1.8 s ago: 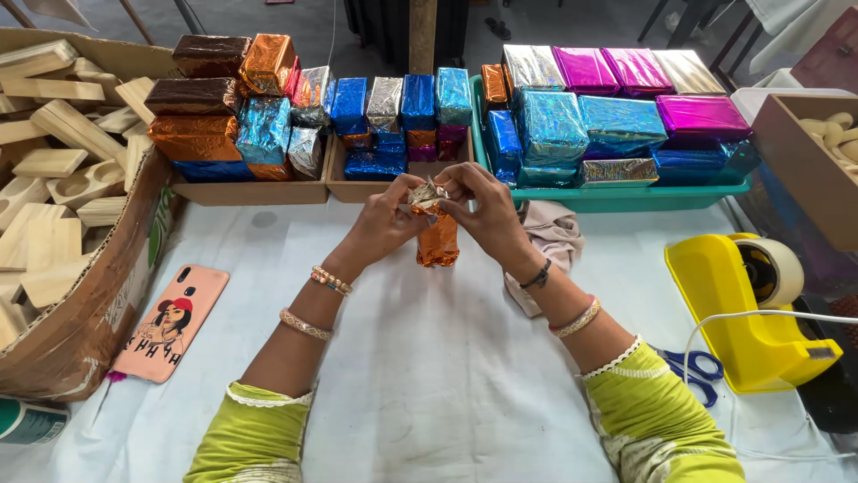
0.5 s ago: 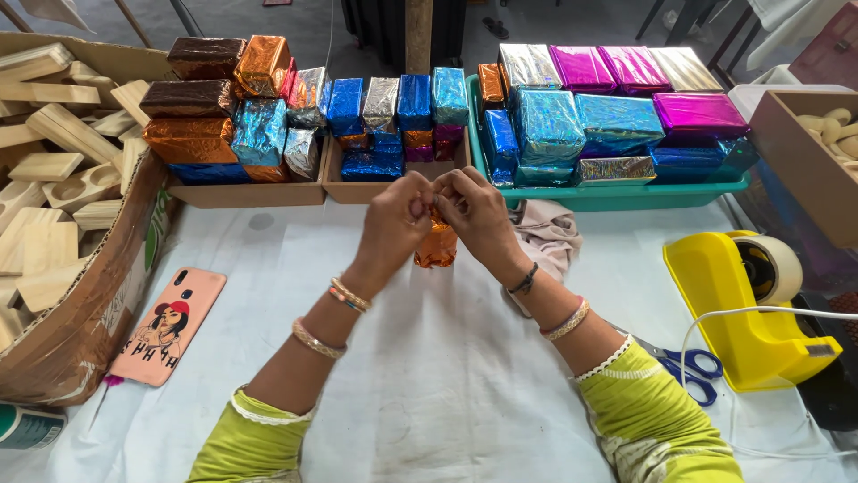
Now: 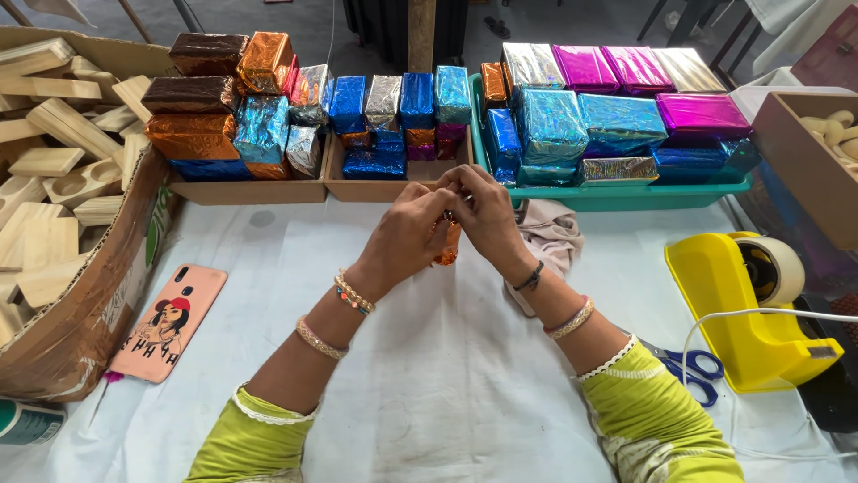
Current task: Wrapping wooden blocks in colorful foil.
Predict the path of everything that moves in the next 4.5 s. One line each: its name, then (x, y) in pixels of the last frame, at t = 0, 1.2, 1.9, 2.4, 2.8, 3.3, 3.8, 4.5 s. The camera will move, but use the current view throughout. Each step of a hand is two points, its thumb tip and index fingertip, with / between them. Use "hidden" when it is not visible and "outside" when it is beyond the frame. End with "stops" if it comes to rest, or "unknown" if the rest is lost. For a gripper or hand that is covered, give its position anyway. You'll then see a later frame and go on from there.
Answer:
left hand: (449, 224)/(452, 206) (440, 217)/(442, 201) (438, 214)/(440, 201) (436, 210)/(438, 203) (434, 210)/(436, 202) (429, 202)/(429, 196) (432, 209)/(428, 195) (438, 207)/(433, 197)
right hand: (443, 191)/(446, 185) (445, 208)/(439, 185) (447, 208)/(440, 185) (448, 205)/(438, 186) (448, 202)/(439, 186) (448, 203)/(441, 188) (451, 203)/(443, 183) (443, 194)/(443, 188)

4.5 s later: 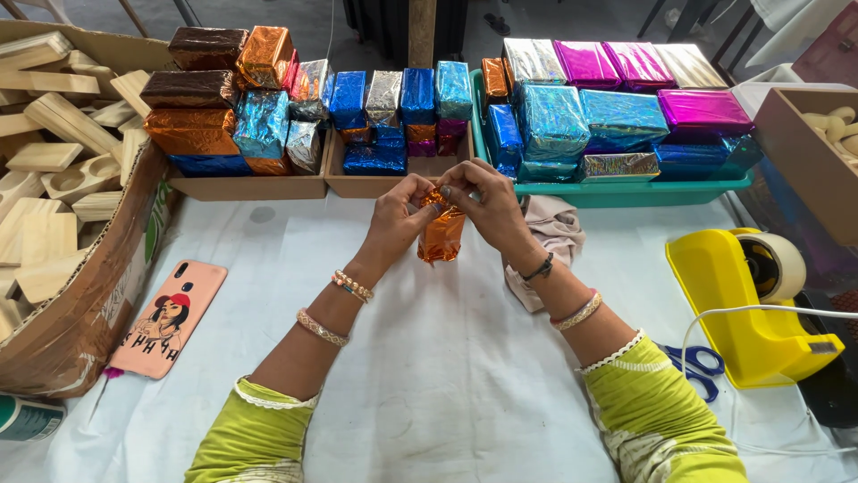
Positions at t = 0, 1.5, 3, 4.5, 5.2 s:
orange and silver foil sheet: (440, 228) (438, 226) (436, 224) (434, 222) (442, 204)
left hand: (439, 204)/(434, 193) (432, 201)/(433, 193) (423, 198)/(425, 191) (441, 221)/(426, 188) (439, 221)/(424, 189)
right hand: (445, 190)/(445, 185) (438, 216)/(440, 157) (426, 210)/(428, 178) (433, 221)/(436, 172) (454, 185)/(464, 164)

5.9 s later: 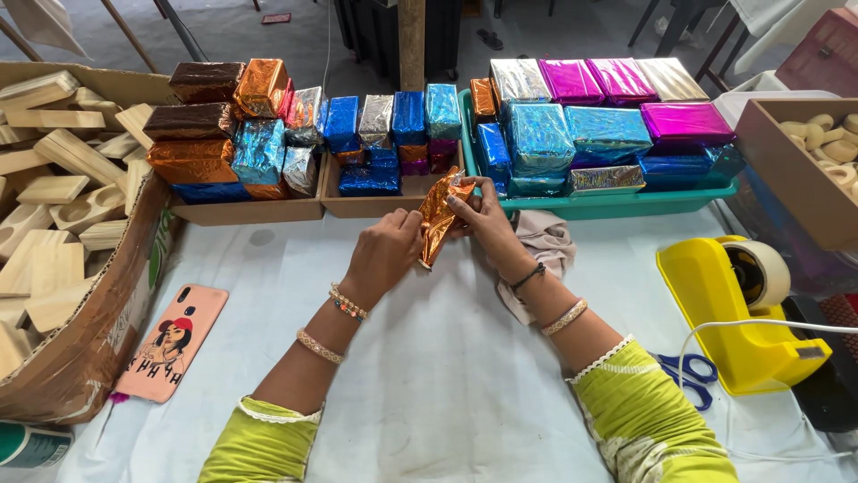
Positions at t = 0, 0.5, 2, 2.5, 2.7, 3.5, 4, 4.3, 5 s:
orange and silver foil sheet: (438, 216) (436, 219) (442, 239) (448, 216) (449, 213) (426, 213) (429, 242) (426, 258) (420, 241)
rectangular wooden block: hidden hidden (431, 275) (433, 270) (429, 286) (426, 301) stops
left hand: (419, 234)/(416, 223) (423, 236)/(416, 229) (437, 248)/(419, 209) (433, 256)/(425, 231) (429, 270)/(422, 248) (399, 195)/(396, 187) (387, 197)/(390, 178) (439, 231)/(443, 218) (396, 223)/(418, 195)
right hand: (452, 199)/(461, 183) (450, 199)/(459, 185) (441, 221)/(443, 190) (468, 194)/(471, 188) (484, 177)/(479, 179) (463, 193)/(455, 189) (483, 173)/(474, 172) (464, 195)/(454, 192) (472, 213)/(465, 193)

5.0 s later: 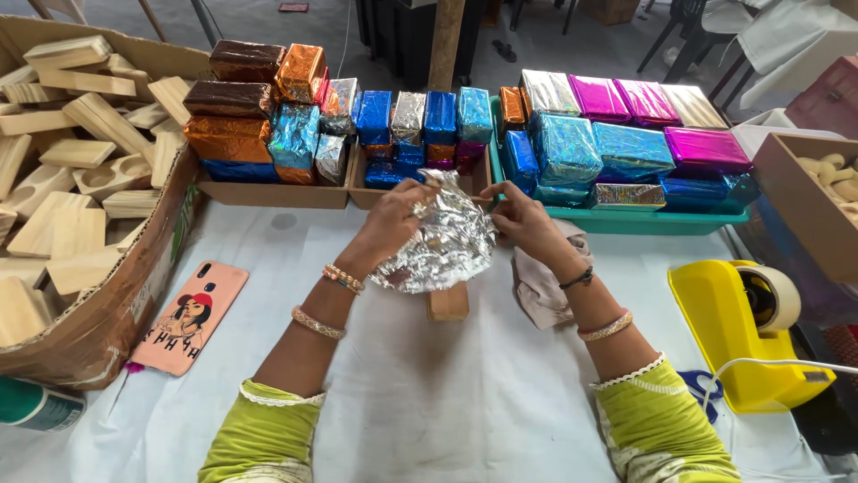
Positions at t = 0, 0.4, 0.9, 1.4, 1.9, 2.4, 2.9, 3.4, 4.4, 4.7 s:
orange and silver foil sheet: (437, 239) (416, 231) (419, 232) (431, 239) (440, 235) (453, 285) (451, 276) (450, 275) (453, 284) (453, 283)
rectangular wooden block: (448, 298) (444, 308) (430, 310) (425, 310) (482, 256) (451, 265) (449, 268) (457, 279) (457, 279) (454, 287)
left hand: (416, 219)/(440, 194) (379, 207)/(407, 167) (388, 212)/(405, 183) (399, 223)/(419, 196) (415, 247)/(435, 208) (430, 266)/(444, 221) (425, 249)/(438, 216) (424, 234)/(425, 201) (424, 288)/(429, 260) (426, 285)/(414, 266)
right hand: (490, 216)/(484, 197) (445, 274)/(436, 259) (428, 324)/(445, 288) (443, 333)/(428, 285) (517, 284)/(505, 233) (471, 286)/(467, 248) (469, 296)/(455, 255) (488, 281)/(492, 248) (482, 270)/(481, 263) (475, 301)/(481, 283)

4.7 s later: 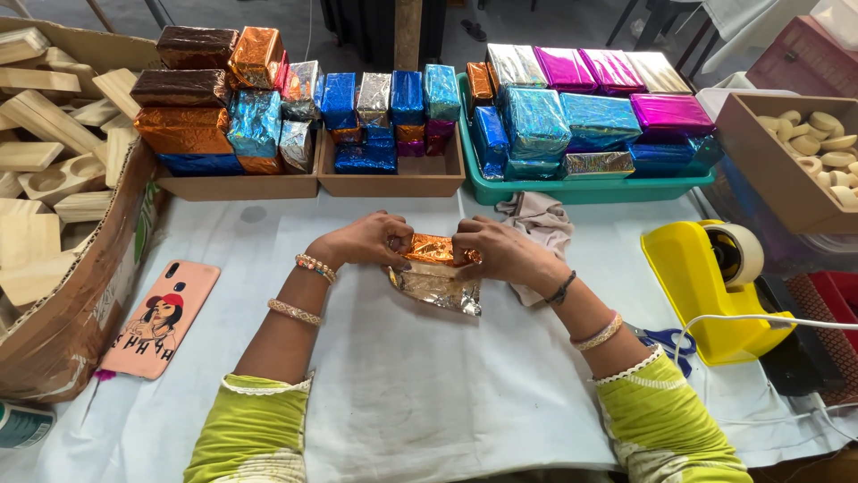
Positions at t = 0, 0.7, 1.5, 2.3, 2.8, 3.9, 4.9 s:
left hand: (408, 269)/(395, 251) (416, 262)/(412, 252) (420, 265)/(403, 253) (425, 254)/(411, 245) stops
right hand: (457, 281)/(463, 263) (457, 272)/(461, 258) (451, 281)/(454, 271) (459, 253)/(463, 245) stops

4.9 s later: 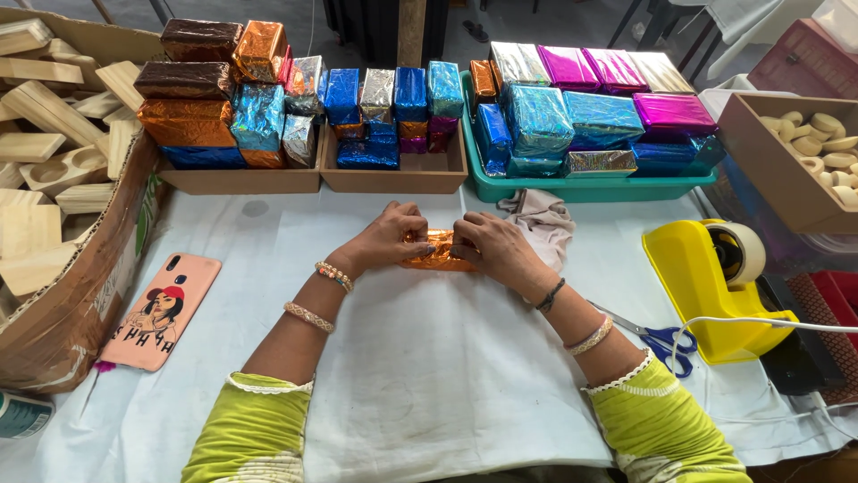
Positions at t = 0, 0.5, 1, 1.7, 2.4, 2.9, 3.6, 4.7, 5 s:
left hand: (429, 251)/(418, 244) (432, 248)/(419, 245) (433, 248)/(420, 244) (431, 245)/(420, 243) (415, 248)/(408, 240) (396, 230)/(398, 222) (385, 216)/(389, 213) (415, 230)/(425, 199) (411, 223)/(421, 197)
right hand: (456, 250)/(464, 241) (453, 250)/(463, 241) (451, 248)/(462, 238) (448, 244)/(461, 238) (451, 246)/(463, 237) (454, 245)/(461, 236) (454, 246)/(461, 238) (477, 223)/(473, 213) (475, 222)/(470, 210)

